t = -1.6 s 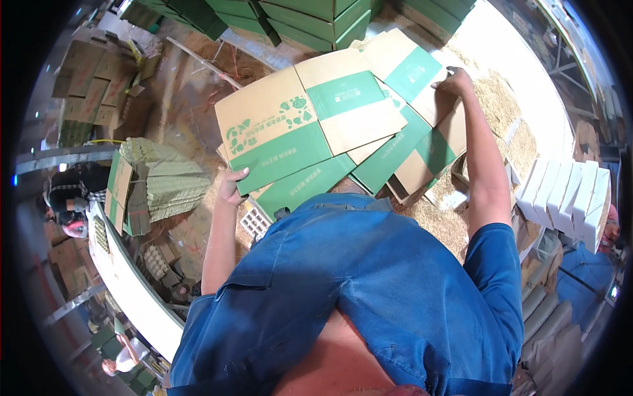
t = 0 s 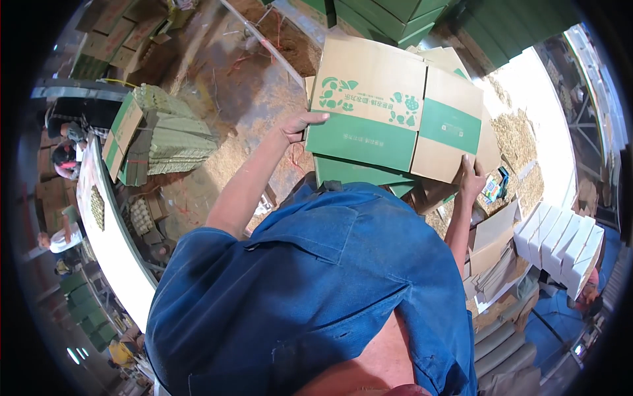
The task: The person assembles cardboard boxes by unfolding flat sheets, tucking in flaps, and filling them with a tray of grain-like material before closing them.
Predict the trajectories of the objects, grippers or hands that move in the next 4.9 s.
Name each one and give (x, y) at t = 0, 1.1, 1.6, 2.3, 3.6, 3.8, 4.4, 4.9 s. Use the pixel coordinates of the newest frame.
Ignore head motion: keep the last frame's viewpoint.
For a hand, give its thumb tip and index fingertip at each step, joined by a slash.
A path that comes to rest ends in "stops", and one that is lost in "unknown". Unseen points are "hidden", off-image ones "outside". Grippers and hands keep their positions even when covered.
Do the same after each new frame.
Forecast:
green and brown printed carton: (396, 111) (468, 102) (502, 112) hidden (414, 137) (416, 139) (485, 127) (485, 149)
green and brown printed carton: hidden (466, 126) (486, 124) (535, 176) hidden hidden hidden hidden
green and brown printed carton: hidden (407, 137) (407, 137) (418, 124) hidden hidden hidden hidden
left hand: (325, 112)/(336, 114) (403, 89)/(417, 68) (354, 105)/(340, 81) (350, 95)/(352, 93) (369, 91)/(366, 79) (367, 91)/(367, 81) (410, 114)/(413, 102) (371, 85)/(357, 60)
right hand: (467, 156)/(471, 156) (514, 189)/(523, 180) (521, 185)/(532, 177) (532, 254)/(534, 246) (471, 163)/(480, 157) (479, 168)/(487, 162) (499, 192)/(494, 179) (520, 189)/(521, 176)

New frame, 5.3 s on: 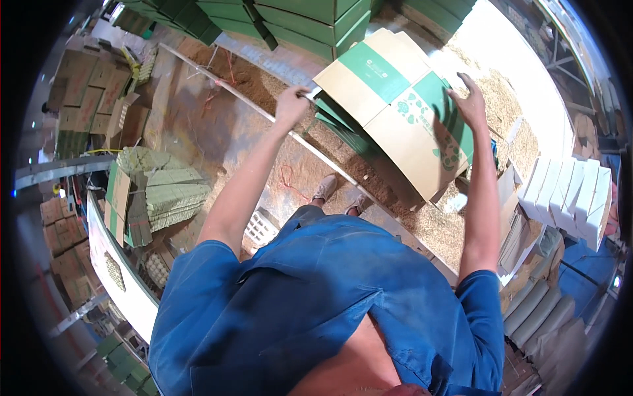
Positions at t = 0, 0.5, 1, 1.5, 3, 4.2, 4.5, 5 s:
green and brown printed carton: (398, 109) (404, 113) (401, 122) (406, 124) (449, 133) (448, 123) (431, 136) (430, 116)
left hand: (313, 95)/(310, 91) (338, 78)/(334, 84) (331, 95)/(325, 97) (336, 93)/(332, 98) (375, 40)/(377, 53) (423, 58)/(434, 45) (467, 124)/(486, 125) (468, 121)/(484, 118)
right hand: (450, 93)/(461, 75) (448, 163)/(450, 163) (441, 168)/(448, 166) (444, 173)/(451, 170) (546, 173)/(543, 164) (522, 164)/(519, 140) (478, 159)/(470, 148) (467, 130)/(496, 113)

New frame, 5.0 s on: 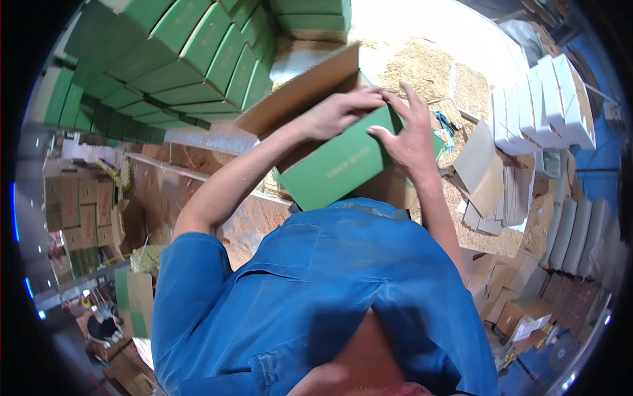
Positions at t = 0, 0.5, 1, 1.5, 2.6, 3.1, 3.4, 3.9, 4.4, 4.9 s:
green and brown printed carton: (331, 134) (332, 133) (332, 132) (340, 141) (333, 156) (340, 153) (358, 146) (357, 153) (357, 181) (360, 138)
white tray of grain husks: (472, 91) (472, 91) (472, 91) (472, 91) (460, 94) (466, 86) (479, 75) (421, 98) (364, 127) (355, 133)
left hand: (369, 116)/(386, 102) (306, 185)/(318, 145) (289, 187)/(319, 147) (266, 82)/(294, 91) (289, 135)/(280, 118) (297, 133)/(287, 112) (308, 126)/(297, 103) (315, 116)/(305, 92) (312, 115)/(307, 94) (320, 108)/(320, 72)
right hand: (374, 125)/(395, 90) (365, 120)/(372, 105) (372, 160)/(382, 119) (398, 113)/(399, 84) (477, 116)/(477, 121) (489, 102)/(485, 106) (517, 101)/(512, 98) (489, 86)/(469, 84) (427, 81)/(431, 89) (389, 89)/(386, 95)

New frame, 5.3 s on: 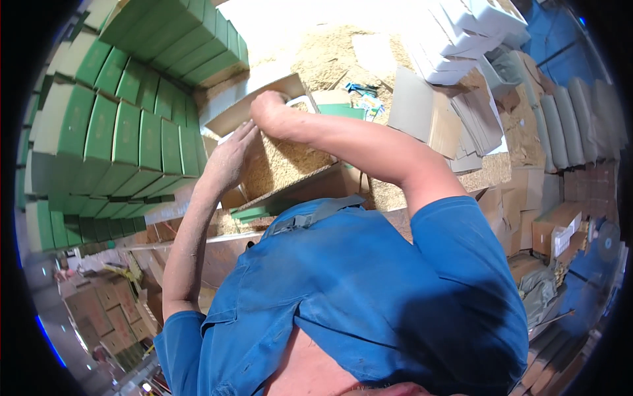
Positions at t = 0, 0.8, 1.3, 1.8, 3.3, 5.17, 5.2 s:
green and brown printed carton: (277, 150) (277, 151) (275, 154) (277, 155) (277, 155) (264, 155) (262, 156)
plain cardboard liner sheet: (423, 112) (422, 109) (401, 52) (283, 163) (281, 158) (218, 97) (218, 97)
small colourful card: hidden hidden hidden hidden (372, 113) (312, 136) (244, 80)
left hand: (252, 152)/(258, 123) (262, 150)/(263, 124) (209, 149)/(204, 129) (255, 163)/(251, 139) (286, 199)/(295, 151) (215, 167)/(199, 150) (212, 170)/(196, 157)
right hand: (268, 119)/(268, 114) (407, 137)/(412, 116) (449, 67)/(445, 67) (320, 140)/(305, 114) (380, 106)/(381, 102) (301, 112)/(307, 106) (301, 105)/(307, 97)

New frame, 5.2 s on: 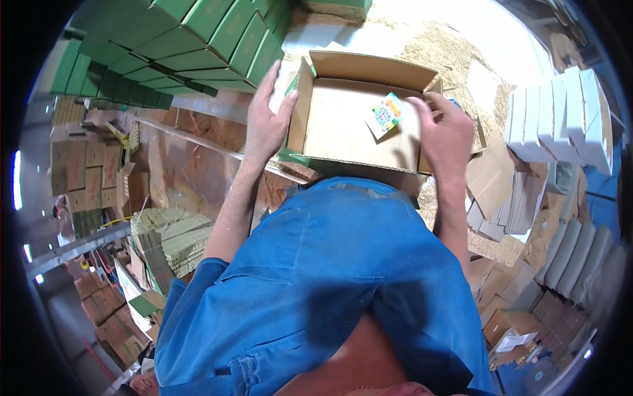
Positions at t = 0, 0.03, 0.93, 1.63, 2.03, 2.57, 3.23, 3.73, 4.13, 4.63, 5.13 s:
green and brown printed carton: (361, 117) (359, 117) (352, 113) (368, 6) (332, 24) (326, 26) stops
green and brown printed carton: (332, 107) (332, 107) (332, 107) (332, 107) (332, 107) (332, 107) (356, 136) (342, 149) (298, 179) (310, 192) (287, 195)
small colourful card: (385, 116) (353, 26) stops
left hand: (297, 94)/(289, 67) (291, 95)/(278, 71) (327, 116)/(310, 86) (330, 83)/(312, 65) (329, 111)/(311, 93) (328, 113)/(310, 96) (328, 103)/(316, 86) (312, 92)/(308, 88) (289, 78)/(299, 89) (298, 101)/(309, 103) (317, 143)/(329, 133)
right hand: (419, 102)/(427, 100) (425, 96)/(432, 92) (406, 118)/(418, 111) (419, 23)/(407, 24) (376, 32)/(377, 30) (371, 41)/(388, 42) (444, 140)/(462, 130) (453, 125)/(477, 115) (518, 113)/(512, 106) (512, 104)/(502, 102) (513, 133)/(508, 118)

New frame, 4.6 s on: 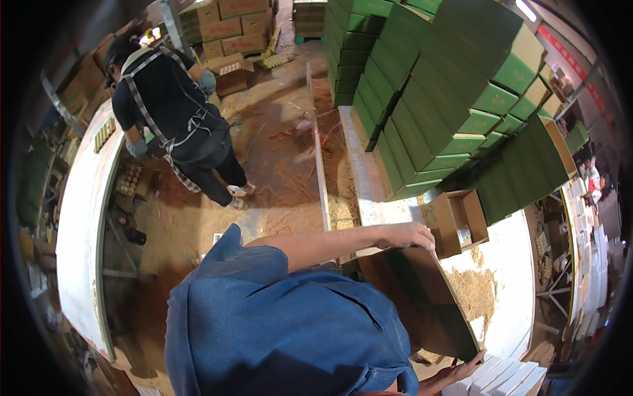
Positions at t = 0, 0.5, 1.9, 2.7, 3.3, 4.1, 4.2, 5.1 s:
green and brown printed carton: (425, 302) (428, 295) (497, 304) (472, 287) (474, 290) (462, 300) (485, 306) (454, 334)
left hand: (432, 250)/(430, 254) (420, 278)/(423, 279) (459, 265)/(483, 257) (442, 304)/(464, 300) (432, 299)/(448, 299) (388, 285)/(432, 290) (430, 265)/(459, 256) (431, 261)/(431, 256)
right hand: (485, 351)/(479, 347) (471, 364)/(475, 356) (473, 333)/(488, 327) (447, 325)/(450, 322) (453, 303)/(459, 301) (432, 315)/(439, 308) (460, 304)/(461, 300) (458, 318)/(452, 323)

